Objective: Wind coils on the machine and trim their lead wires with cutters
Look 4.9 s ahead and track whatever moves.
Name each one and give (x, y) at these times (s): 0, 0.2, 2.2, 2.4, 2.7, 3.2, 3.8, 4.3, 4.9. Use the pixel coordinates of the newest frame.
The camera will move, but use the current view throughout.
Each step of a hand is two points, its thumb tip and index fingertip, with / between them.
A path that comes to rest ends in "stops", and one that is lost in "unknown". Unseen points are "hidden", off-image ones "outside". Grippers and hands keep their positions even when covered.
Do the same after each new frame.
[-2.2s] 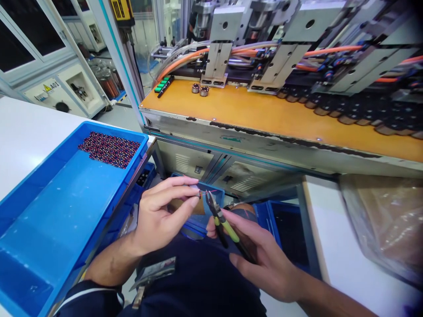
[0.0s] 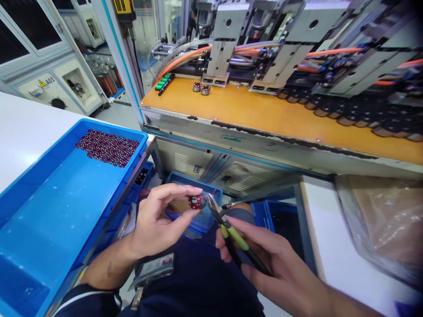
green and black wire cutters: (229, 232) (229, 232) hidden (245, 104) (250, 104) (252, 92) (251, 97) (259, 103) (259, 103)
copper-wound stator coil: (197, 202) (197, 202) (79, 157) (79, 154) hidden hidden hidden hidden hidden
copper-wound stator coil: (197, 86) (197, 86) (197, 86) (197, 86) (197, 86) (197, 86) (188, 93) (171, 142) (201, 200)
left hand: (195, 217)/(187, 191) (195, 216)/(187, 191) (86, 154)/(83, 153) (85, 150)/(81, 148) (109, 124)/(90, 101) (202, 68)/(198, 65) (198, 82)/(192, 77) (182, 147)/(157, 101) (209, 209)/(184, 159)

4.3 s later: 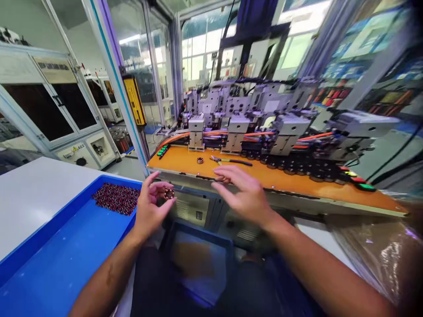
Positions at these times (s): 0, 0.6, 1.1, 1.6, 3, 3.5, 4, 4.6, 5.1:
copper-wound stator coil: (169, 194) (187, 234) (194, 244) (200, 246) (210, 270) (201, 258) (198, 263) (196, 266) (196, 270)
left hand: (176, 197)/(160, 171) (195, 243)/(173, 205) (197, 255)/(178, 214) (202, 259)/(203, 235) (209, 286)/(213, 263) (201, 274)/(204, 248) (199, 282)/(201, 249) (201, 296)/(201, 253) (200, 304)/(200, 258)
right hand: (215, 183)/(212, 175) (212, 280)/(208, 277) (207, 251)/(211, 263) (213, 250)/(219, 263) (199, 251)/(205, 255) (209, 246)/(218, 256) (204, 255)/(210, 269) (202, 260)/(211, 277) (212, 275)/(216, 283)

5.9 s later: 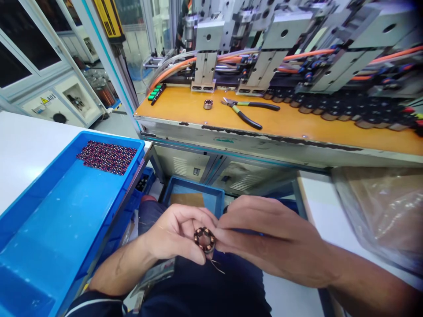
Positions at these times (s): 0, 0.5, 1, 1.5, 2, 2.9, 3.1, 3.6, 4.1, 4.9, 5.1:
copper-wound stator coil: (205, 240) (206, 232) (211, 225) (211, 225) (214, 216) (214, 214) (221, 219) (221, 207) (228, 221) (217, 206) (217, 206)
left hand: (204, 268)/(214, 231) (211, 262)/(215, 223) (211, 247)/(212, 215) (202, 256)/(189, 236) (213, 231)/(213, 215) (217, 244)/(197, 217) (206, 230)/(200, 207) (222, 222)/(213, 209) (223, 215)/(229, 220) (222, 226)/(218, 207) (220, 227)/(215, 207)
right hand: (221, 241)/(217, 240) (226, 232)/(219, 233) (228, 227)/(224, 234) (228, 221)/(224, 227) (232, 223)/(227, 228) (235, 212)/(229, 217) (238, 217)/(233, 222) (242, 211)/(236, 214) (245, 219)/(239, 223) (234, 213)/(235, 224) (220, 218)/(229, 230)

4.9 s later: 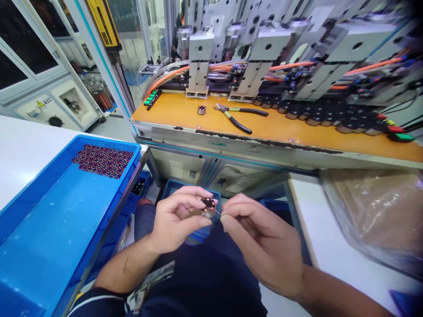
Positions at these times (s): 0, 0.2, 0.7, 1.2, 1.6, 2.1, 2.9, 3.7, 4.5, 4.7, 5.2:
green and black wire cutters: (233, 115) (233, 115) (233, 115) (233, 115) (233, 115) (233, 115) (230, 114) (228, 228) (215, 234) (214, 236) (222, 234)
copper-wound stator coil: (208, 207) (208, 207) (217, 211) (209, 214) (208, 211) (203, 214) (181, 204) (182, 199) (187, 202) (186, 202) (186, 209)
left hand: (213, 226)/(208, 208) (211, 227)/(205, 208) (183, 183)/(191, 185) (217, 224)/(219, 204) (213, 225)/(214, 208) (205, 224)/(214, 213) (183, 213)/(188, 206) (182, 210)/(188, 201) (185, 214)/(192, 206) (185, 215)/(191, 207) (185, 223)/(174, 214)
right hand: (224, 214)/(224, 224) (211, 218)/(220, 230) (214, 216)/(214, 204) (215, 221)/(214, 214) (218, 218)/(216, 222) (233, 229)/(219, 228) (217, 123)/(222, 114) (231, 246)/(220, 215) (219, 251)/(203, 219) (219, 252)/(202, 223) (231, 257)/(216, 222)

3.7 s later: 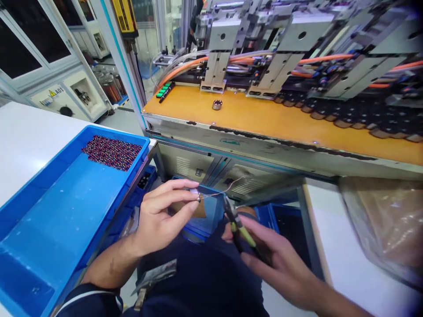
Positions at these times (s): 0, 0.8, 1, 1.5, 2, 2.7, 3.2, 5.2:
green and black wire cutters: (240, 230) (228, 235) (227, 236) (236, 236) (230, 240) (230, 243) (228, 234) hidden
copper-wound stator coil: (194, 195) (199, 199) (198, 199) (199, 207) (198, 210) (198, 212) (197, 208) (82, 160)
left hand: (193, 207)/(202, 198) (197, 211)/(206, 203) (196, 212)/(205, 204) (196, 221)/(188, 210) (194, 224)/(184, 210) (194, 226)/(186, 212) (193, 221)/(184, 203) (86, 158)/(83, 157)
right hand: (242, 247)/(232, 215) (230, 252)/(216, 218) (230, 253)/(215, 222) (243, 260)/(229, 222) (242, 270)/(223, 230) (238, 268)/(219, 230) (232, 256)/(214, 234) unknown

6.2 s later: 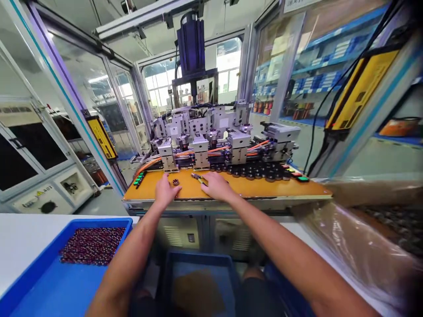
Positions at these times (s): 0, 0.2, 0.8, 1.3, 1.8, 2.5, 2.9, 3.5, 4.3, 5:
green and black wire cutters: (201, 180) (201, 179) (204, 188) stops
copper-wound stator coil: (176, 182) (176, 181) (175, 275) (174, 280) (179, 288) (189, 296) (191, 306) outside outside outside
left hand: (179, 187)/(171, 176) (182, 184)/(175, 174) (185, 284)/(173, 245) (183, 295)/(159, 252) (185, 305)/(160, 260) outside/(188, 282) outside/(190, 293) outside/(204, 316) outside/(191, 304) outside/(192, 307)
right hand: (199, 185)/(201, 180) (199, 184)/(201, 180) (197, 270)/(183, 273) outside/(195, 314) (190, 293)/(198, 304) (189, 291)/(202, 308) (202, 314)/(215, 316) (191, 305)/(197, 303) (192, 306)/outside outside

